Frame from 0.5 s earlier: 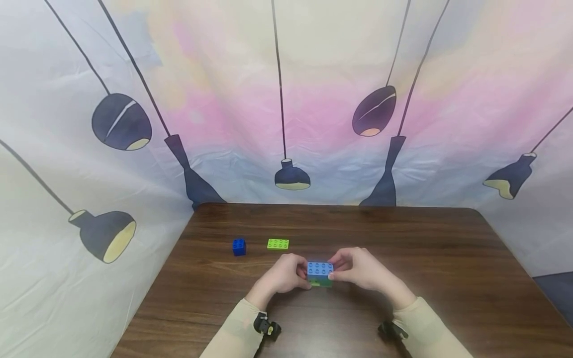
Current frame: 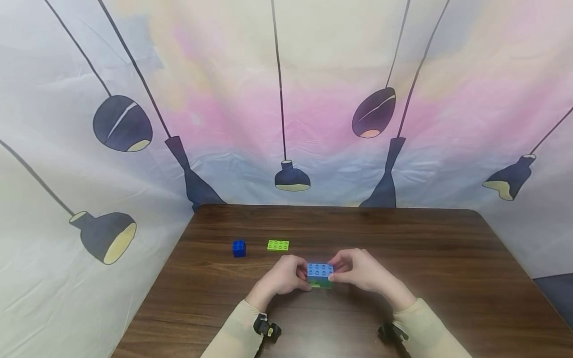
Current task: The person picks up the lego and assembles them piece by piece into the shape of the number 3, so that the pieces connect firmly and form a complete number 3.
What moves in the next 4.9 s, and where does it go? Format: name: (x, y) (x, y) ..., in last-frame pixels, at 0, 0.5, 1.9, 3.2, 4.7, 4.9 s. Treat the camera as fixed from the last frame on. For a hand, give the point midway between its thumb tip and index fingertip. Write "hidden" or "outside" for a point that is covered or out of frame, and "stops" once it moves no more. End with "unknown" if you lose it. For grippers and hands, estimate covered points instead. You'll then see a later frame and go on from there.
dark blue square lego brick: (239, 249) (239, 249) hidden (239, 247) (246, 240) (253, 237)
left hand: (303, 285) (303, 285) (263, 244) (232, 245) (238, 238) (245, 236)

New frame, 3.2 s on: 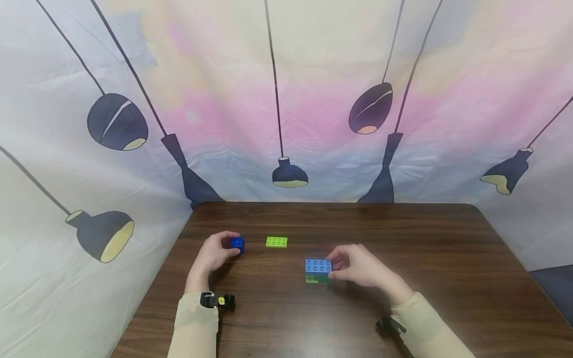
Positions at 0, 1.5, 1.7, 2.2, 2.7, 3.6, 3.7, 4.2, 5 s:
dark blue square lego brick: (237, 245) (244, 237) (251, 234) (259, 232) (273, 234) (316, 251) (318, 253) (323, 258) (324, 260)
left hand: (231, 243) (237, 236) (243, 234) (251, 231) (267, 234) (310, 252) (312, 254) (317, 260) (317, 260)

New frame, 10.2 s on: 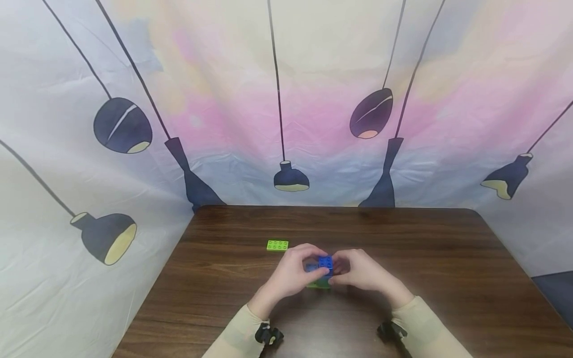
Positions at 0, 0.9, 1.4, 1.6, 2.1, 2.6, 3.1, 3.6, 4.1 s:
left hand: (322, 265) (322, 266) (321, 265) (321, 265) (321, 266) (321, 265) (321, 265) (319, 265) (310, 259)

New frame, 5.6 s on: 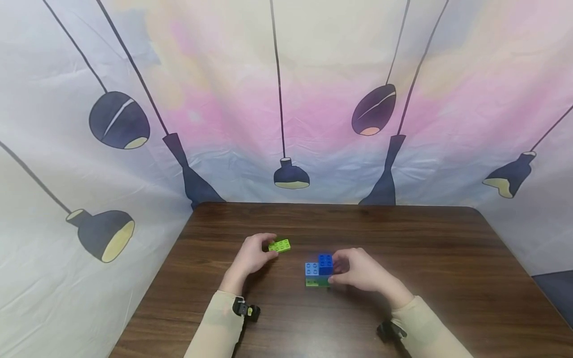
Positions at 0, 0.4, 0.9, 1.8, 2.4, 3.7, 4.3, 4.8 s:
left hand: (269, 245) (266, 251) (268, 256) (270, 259) (272, 259) (274, 252) (277, 248) (284, 247)

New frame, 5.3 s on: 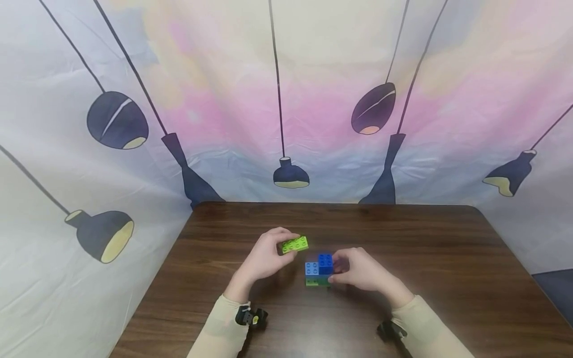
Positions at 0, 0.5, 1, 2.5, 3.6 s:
lime green flat lego plate: (295, 246) (305, 250) (314, 257) (320, 259) (321, 259)
left hand: (291, 247) (301, 252) (310, 260) (320, 261) (320, 262)

